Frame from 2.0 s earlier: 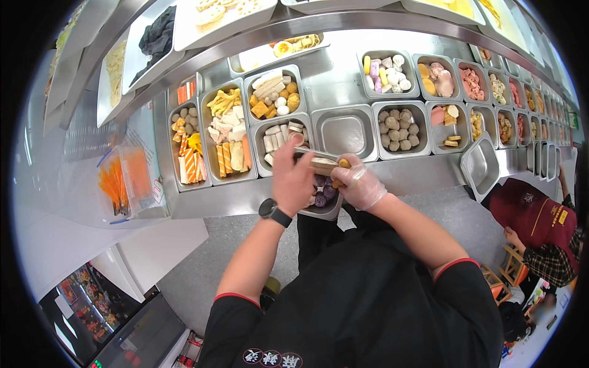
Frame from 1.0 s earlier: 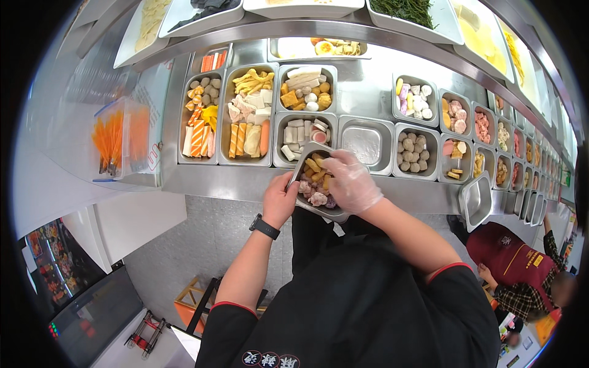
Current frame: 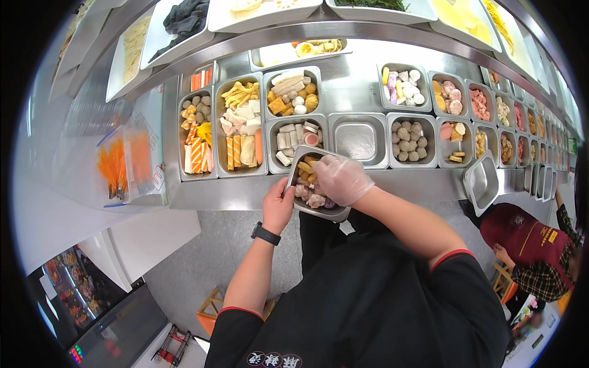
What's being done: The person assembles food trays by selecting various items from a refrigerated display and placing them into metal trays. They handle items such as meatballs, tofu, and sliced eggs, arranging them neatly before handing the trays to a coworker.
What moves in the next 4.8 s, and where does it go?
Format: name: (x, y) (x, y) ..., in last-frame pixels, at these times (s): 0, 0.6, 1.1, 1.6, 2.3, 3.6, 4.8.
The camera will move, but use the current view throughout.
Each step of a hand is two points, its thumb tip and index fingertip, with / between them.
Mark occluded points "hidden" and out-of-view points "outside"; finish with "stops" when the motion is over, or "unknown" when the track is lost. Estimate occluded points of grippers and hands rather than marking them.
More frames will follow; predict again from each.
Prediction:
metal tray of purple balls and mixed food: (322, 184) (320, 188) (316, 176) (350, 140) (359, 140) stops
empty metal tray: (358, 140) (355, 143) (396, 110) (451, 192) (441, 202) (471, 260) (457, 293)
handful of golden-brown food pieces: (307, 169) (305, 175) (299, 166) (337, 132) (346, 132) stops
left hand: (292, 188)/(291, 180) (290, 196)/(287, 199) (285, 191)/(281, 196) (325, 150)/(321, 156) (341, 179)/(342, 168) (296, 122)/(297, 120) (293, 86)/(289, 82)
right hand: (323, 175)/(322, 168) (364, 116)/(359, 112) (431, 110)/(431, 106) (465, 202)/(466, 200) (457, 214)/(459, 211) (477, 283)/(481, 279) (457, 312)/(459, 310)

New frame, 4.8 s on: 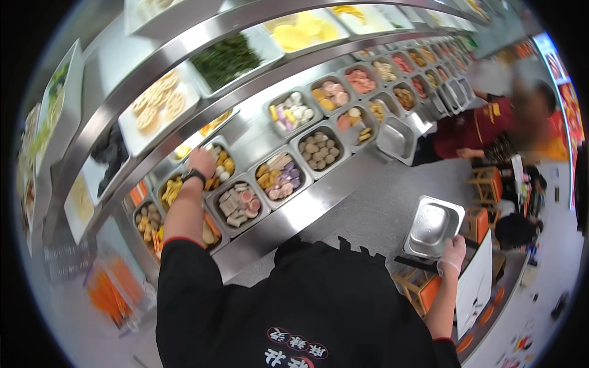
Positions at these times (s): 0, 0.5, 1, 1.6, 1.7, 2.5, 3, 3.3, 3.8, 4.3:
empty metal tray: (433, 228) (443, 206) (435, 133) (423, 121) (422, 119) (429, 117) stops
empty metal tray: (397, 140) (397, 140) (397, 140) (397, 140) (397, 140) (397, 139) (430, 116) (448, 109) (442, 100) (448, 96)
left hand: (210, 161)/(206, 159) (227, 155)/(221, 144) (422, 99)/(412, 94) (354, 210)/(350, 206) (352, 218)/(347, 215) (320, 243)/(320, 238) (371, 139)/(364, 127) (428, 104)/(415, 88) (426, 93)/(425, 76) (442, 88)/(432, 81)
right hand: (448, 240)/(449, 238) (454, 218)/(455, 218) (438, 149)/(438, 149) (423, 137)/(422, 137) (423, 137)/(421, 137) (398, 154)/(398, 162) (425, 139)/(424, 137) (435, 129)/(432, 128) (435, 129)/(431, 128) (451, 118)/(451, 105)

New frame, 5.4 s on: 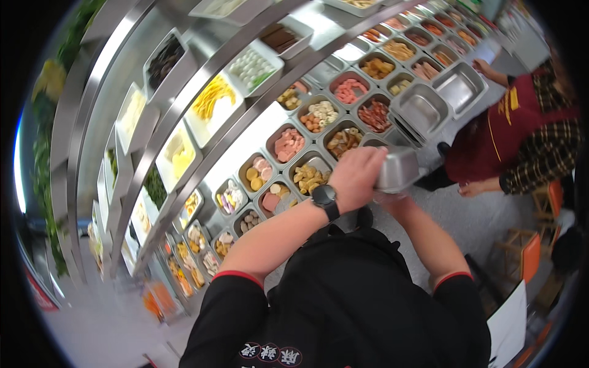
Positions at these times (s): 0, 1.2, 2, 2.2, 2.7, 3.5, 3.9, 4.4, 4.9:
empty metal tray: (375, 147) (419, 176) (400, 165) (391, 160) (391, 157) (387, 166) (387, 166) (413, 182) (396, 176)
empty metal tray: (391, 169) (354, 172) (308, 187) (249, 222) (217, 260) (267, 189) (351, 160) (348, 166) (319, 181)
left hand: (371, 177)/(383, 151) (362, 175)/(367, 158) (311, 202)/(296, 174) (250, 239)/(234, 222) (220, 270)/(216, 264) (265, 195)/(256, 173) (334, 176)/(333, 144) (354, 174)/(355, 156) (321, 187)/(315, 167)
right hand: (368, 178)/(366, 161) (404, 162)/(401, 153) (399, 168)/(400, 166) (394, 172)/(387, 163) (376, 192)/(371, 169) (316, 202)/(307, 182) (353, 181)/(355, 159) (380, 186)/(384, 166) (403, 182)/(401, 168)

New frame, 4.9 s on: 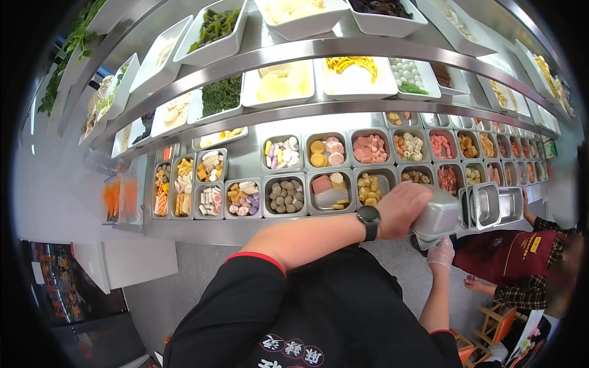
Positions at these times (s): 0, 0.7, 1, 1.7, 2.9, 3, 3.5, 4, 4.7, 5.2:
empty metal tray: (431, 235) (434, 222) stops
empty metal tray: (434, 213) (254, 206) (319, 227) (322, 223) stops
metal tray of white, purple and yellow pieces: (282, 153) (282, 153) (282, 153) (287, 156) (250, 163) stops
left hand: (414, 214)/(427, 198) (251, 207)/(254, 202) (314, 217)/(312, 223) (273, 141)/(277, 134) (238, 149)/(242, 147) (237, 150)/(243, 147) (238, 152)/(245, 146) (241, 154)/(243, 148) (237, 150)/(239, 147) (237, 151)/(239, 147)
right hand: (436, 244)/(441, 232) (369, 246)/(382, 223) (354, 237)/(365, 219) (360, 270)/(380, 257) (350, 318)/(366, 312) (351, 320)/(367, 315) (354, 308)/(373, 302) (369, 304)/(387, 293) (364, 301)/(380, 292) (360, 301)/(377, 292)

